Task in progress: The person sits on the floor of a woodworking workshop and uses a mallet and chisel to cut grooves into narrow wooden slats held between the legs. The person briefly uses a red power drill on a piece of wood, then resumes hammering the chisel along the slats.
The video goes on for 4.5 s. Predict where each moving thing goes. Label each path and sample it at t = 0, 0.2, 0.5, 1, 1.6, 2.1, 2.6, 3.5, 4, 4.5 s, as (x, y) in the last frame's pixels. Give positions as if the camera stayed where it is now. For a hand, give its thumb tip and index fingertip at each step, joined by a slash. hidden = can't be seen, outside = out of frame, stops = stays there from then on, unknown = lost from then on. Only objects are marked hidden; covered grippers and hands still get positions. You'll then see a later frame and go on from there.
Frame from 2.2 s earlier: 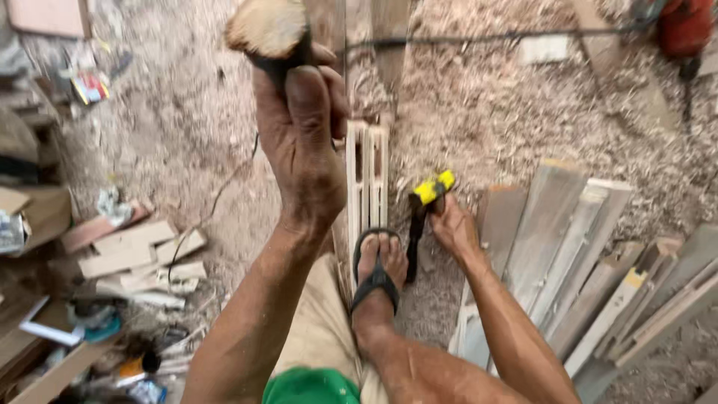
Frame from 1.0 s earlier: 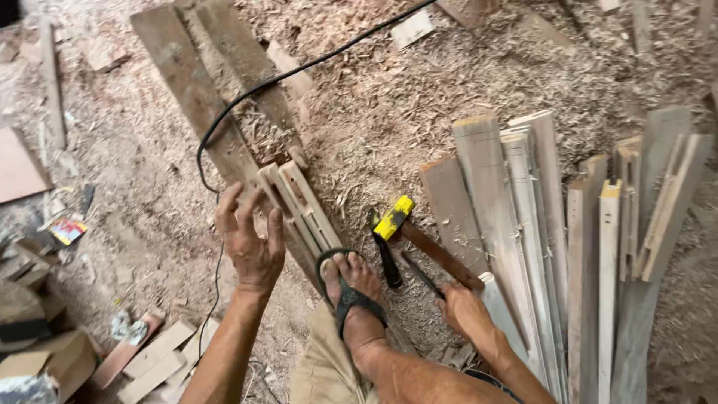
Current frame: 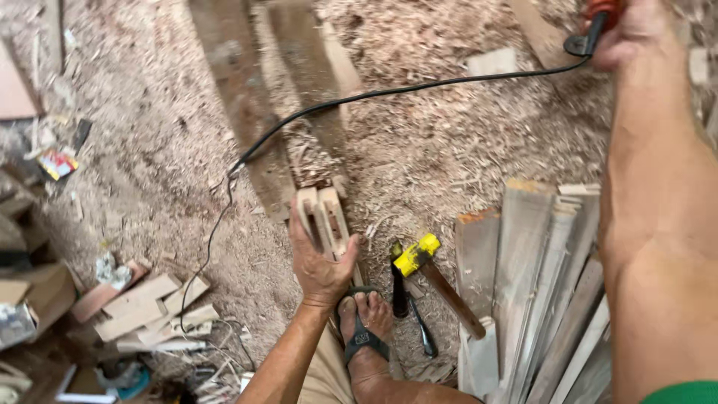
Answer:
red corded power drill: (604, 9) (618, 81) outside hidden hidden outside outside outside outside hidden
left hand: (357, 238)/(291, 204) (352, 234)/(289, 203) (349, 220)/(276, 202) (364, 315)/(339, 257) outside outside/(457, 336) outside/(435, 310) outside/(437, 295) outside/(422, 293) outside/(420, 329)
right hand: outside/(604, 3) (612, 49)/(606, 57) (631, 239)/(619, 201) outside/(552, 372) outside outside outside outside/(472, 375) outside/(462, 352) outside/(430, 366)

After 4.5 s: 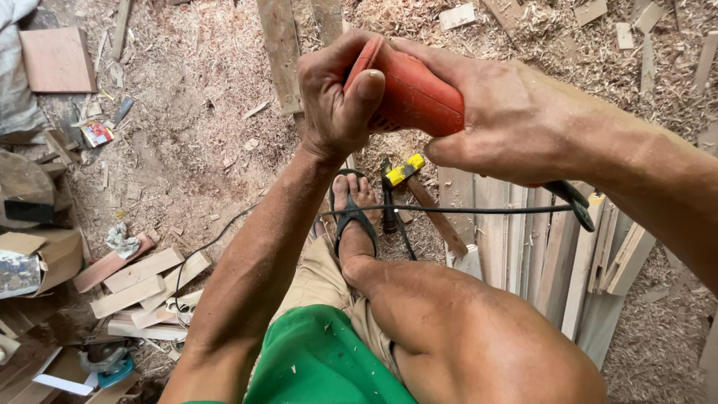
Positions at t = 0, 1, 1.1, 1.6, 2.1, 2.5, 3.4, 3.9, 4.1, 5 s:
red corded power drill: (413, 95) (439, 92) (442, 90) (424, 92) (414, 99) (412, 100) (436, 99) (437, 92) (431, 97) (422, 88)
left hand: (372, 81)/(389, 56) (395, 69)/(420, 30) (397, 65)/(422, 28) (376, 69)/(401, 40) (372, 82)/(393, 62) (380, 73)/(398, 63) (391, 67)/(415, 48) (381, 72)/(407, 61) (378, 66)/(407, 48) (364, 62)/(401, 26)
right hand: (431, 148)/(393, 50) (450, 155)/(434, 53) (450, 154)/(435, 51) (448, 152)/(428, 68) (432, 154)/(404, 68) (428, 158)/(395, 56) (451, 167)/(433, 64) (445, 161)/(430, 58) (441, 160)/(425, 65) (446, 151)/(415, 48)

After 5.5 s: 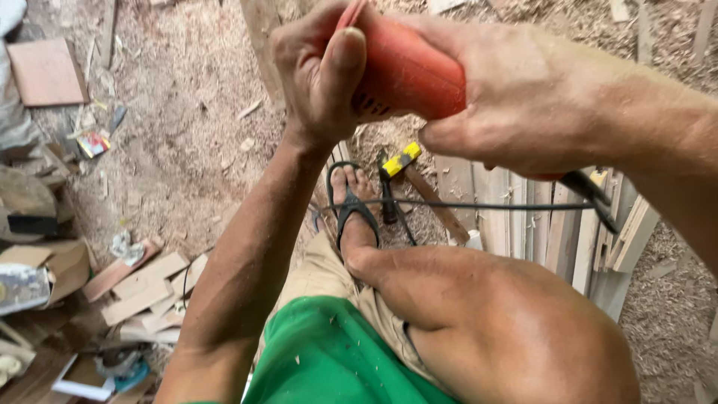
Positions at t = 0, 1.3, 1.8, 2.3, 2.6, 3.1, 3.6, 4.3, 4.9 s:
yellow-headed hammer with wooden handle: (418, 182) (418, 182) (418, 182) (418, 182) (418, 182) (418, 182) (418, 182) (418, 182) (408, 199)
red corded power drill: (406, 70) (397, 87) (409, 79) (401, 86) (393, 87) (394, 91) (540, 148) (265, 84) outside
left hand: (344, 38)/(376, 25) (339, 79)/(370, 47) (353, 66)/(379, 37) (349, 77)/(372, 46) (344, 81)/(368, 48) (350, 82)/(370, 55) (450, 164)/(486, 37) (288, 97)/(267, 13) (370, 24)/outside
right hand: (432, 131)/(400, 39) (430, 137)/(408, 76) (436, 130)/(401, 65) (432, 135)/(391, 64) (429, 134)/(394, 62) (432, 138)/(396, 69) (543, 265)/(551, 41) (369, 170)/(380, 115) (400, 203)/(415, 185)

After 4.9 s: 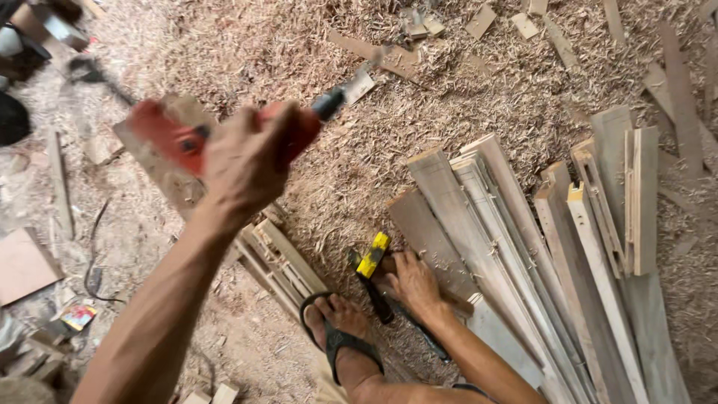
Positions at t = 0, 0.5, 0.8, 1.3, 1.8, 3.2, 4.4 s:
narrow chisel with dark handle: (429, 337) (429, 337) (429, 337) (429, 337) (429, 337) (212, 286) (238, 211)
wide chisel with black handle: (372, 290) (372, 290) (378, 309) (359, 294) (329, 241) (365, 250) (365, 250)
yellow-headed hammer with wooden handle: (395, 269) (391, 282) (412, 308) (397, 271) (412, 253) (380, 210) hidden
red corded power drill: (230, 140) (369, 132) (359, 133) stops
left hand: (280, 153)/(288, 120) (389, 153)/(407, 116) (414, 212)/(415, 179) (376, 321)/(398, 301) (349, 269)/(366, 249) (256, 235)/(246, 240) (246, 168)/(251, 184)
right hand: (388, 276)/(396, 253) (372, 297)/(396, 271) (372, 300)/(390, 271) (389, 298)/(379, 273) (397, 269)/(404, 253) (365, 229)/(369, 204) unknown

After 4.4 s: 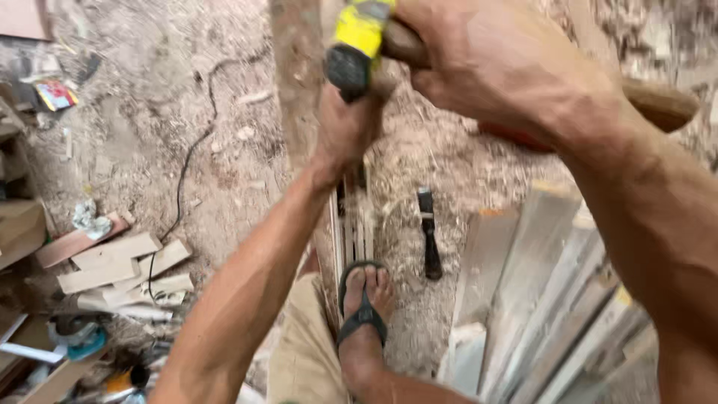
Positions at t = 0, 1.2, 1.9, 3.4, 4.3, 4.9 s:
narrow chisel with dark handle: (350, 123) (360, 130) (282, 218) hidden (385, 219) (384, 238)
yellow-headed hammer with wooden handle: hidden (502, 204) (506, 241) (402, 259) (461, 217) (509, 243)
left hand: (397, 82)/(381, 101) (385, 140)/(370, 128) (304, 200)/(319, 188) (374, 168)/(380, 164) (416, 211)/(409, 206) (423, 226)/(402, 240)

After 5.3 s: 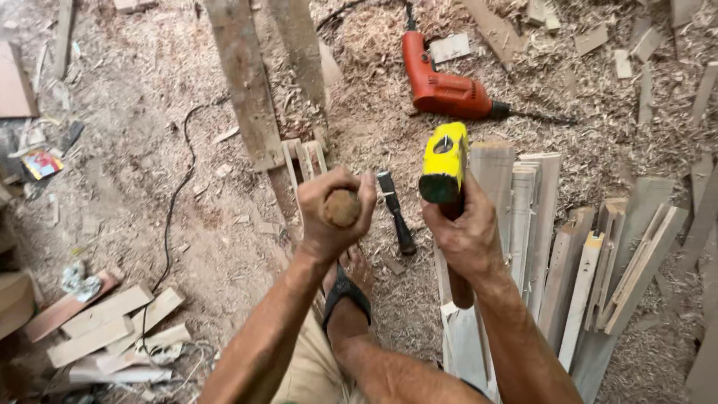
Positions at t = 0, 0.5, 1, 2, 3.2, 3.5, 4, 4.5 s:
narrow chisel with dark handle: (339, 208) (248, 132) (287, 149) hidden (291, 76) (290, 83) (296, 86) (303, 90)
yellow-headed hammer with wooden handle: (449, 193) (440, 185) (454, 189) (343, 160) (393, 102) (403, 76) (338, 152) (397, 147)
left hand: (364, 178)/(353, 196) (309, 115)/(304, 146) (317, 116)/(312, 136) (339, 126)/(335, 116) (308, 29)/(307, 53) outside/(300, 16) (349, 111)/(342, 131) (319, 51)/(313, 75)
right hand: (427, 200)/(431, 191) (420, 194)/(428, 188) (427, 203)/(435, 188) (363, 162)/(353, 139) (387, 122)/(396, 96) (400, 103)/(411, 87) (361, 149)/(361, 133) (405, 164)/(406, 145)

